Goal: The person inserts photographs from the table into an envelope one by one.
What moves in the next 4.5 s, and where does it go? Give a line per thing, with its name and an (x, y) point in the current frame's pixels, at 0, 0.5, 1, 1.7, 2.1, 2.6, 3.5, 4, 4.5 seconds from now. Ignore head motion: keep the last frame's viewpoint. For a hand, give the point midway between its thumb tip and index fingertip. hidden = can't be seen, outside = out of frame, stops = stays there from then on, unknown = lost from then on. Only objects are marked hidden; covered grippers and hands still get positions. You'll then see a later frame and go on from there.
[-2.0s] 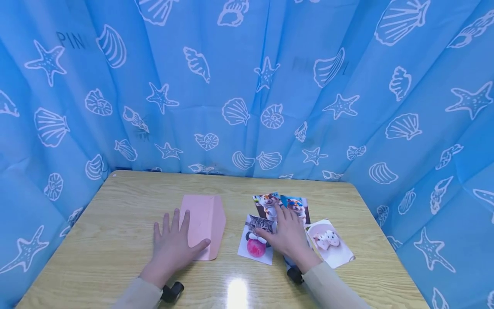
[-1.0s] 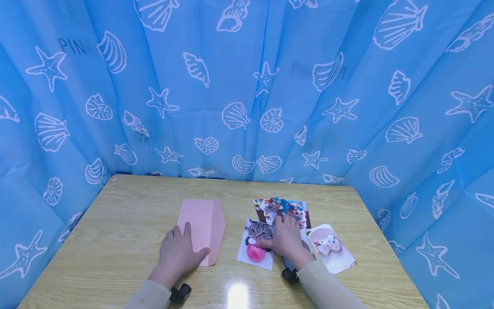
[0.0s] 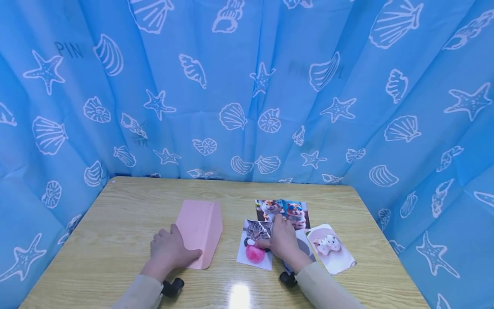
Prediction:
pink envelope: (198, 233) (199, 236) (201, 229) (207, 229) (211, 228) (214, 226) (217, 224) stops
photo of tabby cat with pink yarn: (255, 245) (256, 243) (259, 234) (260, 212) (254, 214) (244, 222) (235, 233) (229, 236) (229, 233)
left hand: (191, 240) (187, 248) (190, 243) (195, 240) (199, 237) (204, 235) (207, 234) stops
right hand: (269, 233) (274, 224) (278, 216) (287, 202) (279, 204) (269, 210) (256, 216) (249, 215) (246, 215)

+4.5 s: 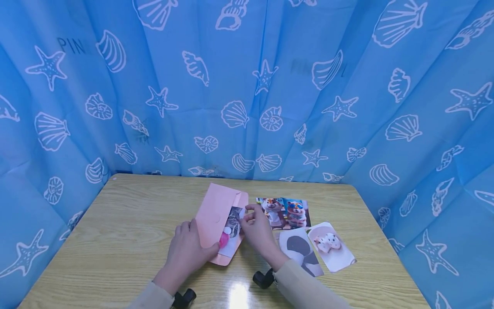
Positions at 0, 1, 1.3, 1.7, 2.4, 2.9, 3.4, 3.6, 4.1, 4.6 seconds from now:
photo of tabby cat with pink yarn: (231, 231) (228, 230) (227, 232) (225, 231) (221, 228) stops
right hand: (247, 213) (241, 213) (238, 215) (240, 212) (281, 217) (298, 226) (305, 233) (306, 236) stops

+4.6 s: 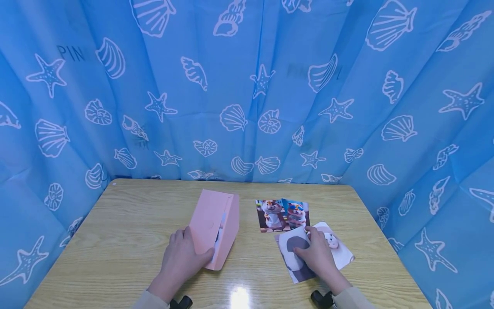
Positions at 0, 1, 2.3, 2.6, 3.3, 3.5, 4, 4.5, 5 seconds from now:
photo of gray and white stones: (296, 255) (288, 247) (264, 220) (257, 221) (244, 227) (240, 231) (238, 233) (236, 235) (237, 240)
right hand: (306, 238) (302, 225) (290, 209) (282, 210) (267, 215) (264, 218) (258, 219) (253, 221) (256, 224)

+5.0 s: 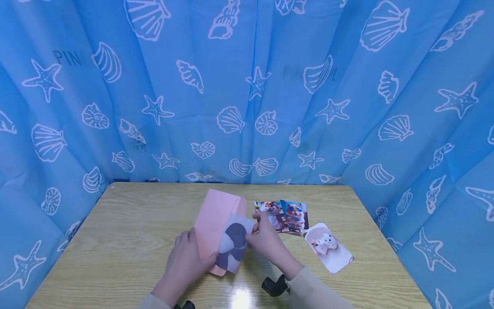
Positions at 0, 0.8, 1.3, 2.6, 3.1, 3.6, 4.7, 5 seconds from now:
photo of gray and white stones: (234, 242) (230, 241) (226, 240) (219, 235) (218, 231) (217, 232) (216, 235) (217, 238)
right hand: (254, 226) (243, 227) (237, 229) (229, 234) (258, 224) (282, 225) (325, 231) (330, 240)

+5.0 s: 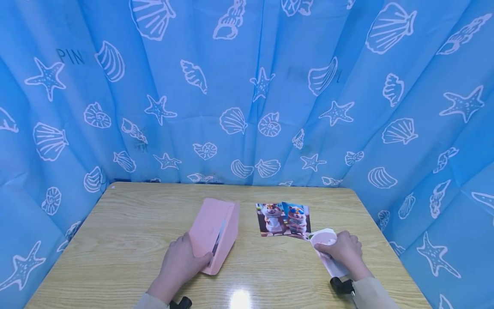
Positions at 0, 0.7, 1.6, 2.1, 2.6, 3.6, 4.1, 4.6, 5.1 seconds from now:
pink envelope: (213, 235) (211, 233) (211, 233) (212, 231) (216, 228) (218, 229) (221, 230) stops
photo of white kittens: (329, 251) (330, 251) (330, 251) (332, 253) (321, 235) (288, 220) (273, 218) (263, 218) (252, 224)
right hand: (333, 243) (334, 244) (336, 240) (343, 238) (337, 226) (308, 211) (294, 212) (284, 212) (273, 217)

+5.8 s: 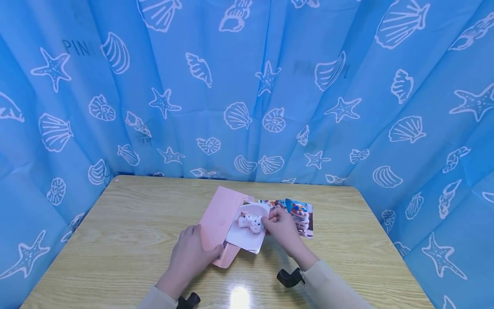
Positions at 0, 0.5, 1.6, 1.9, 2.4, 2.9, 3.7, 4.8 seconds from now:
photo of white kittens: (248, 227) (244, 232) (238, 232) (236, 233) (235, 234) (235, 233) (228, 228) (224, 224)
right hand: (270, 220) (265, 224) (254, 223) (251, 224) (247, 225) (246, 222) (235, 228) (287, 214)

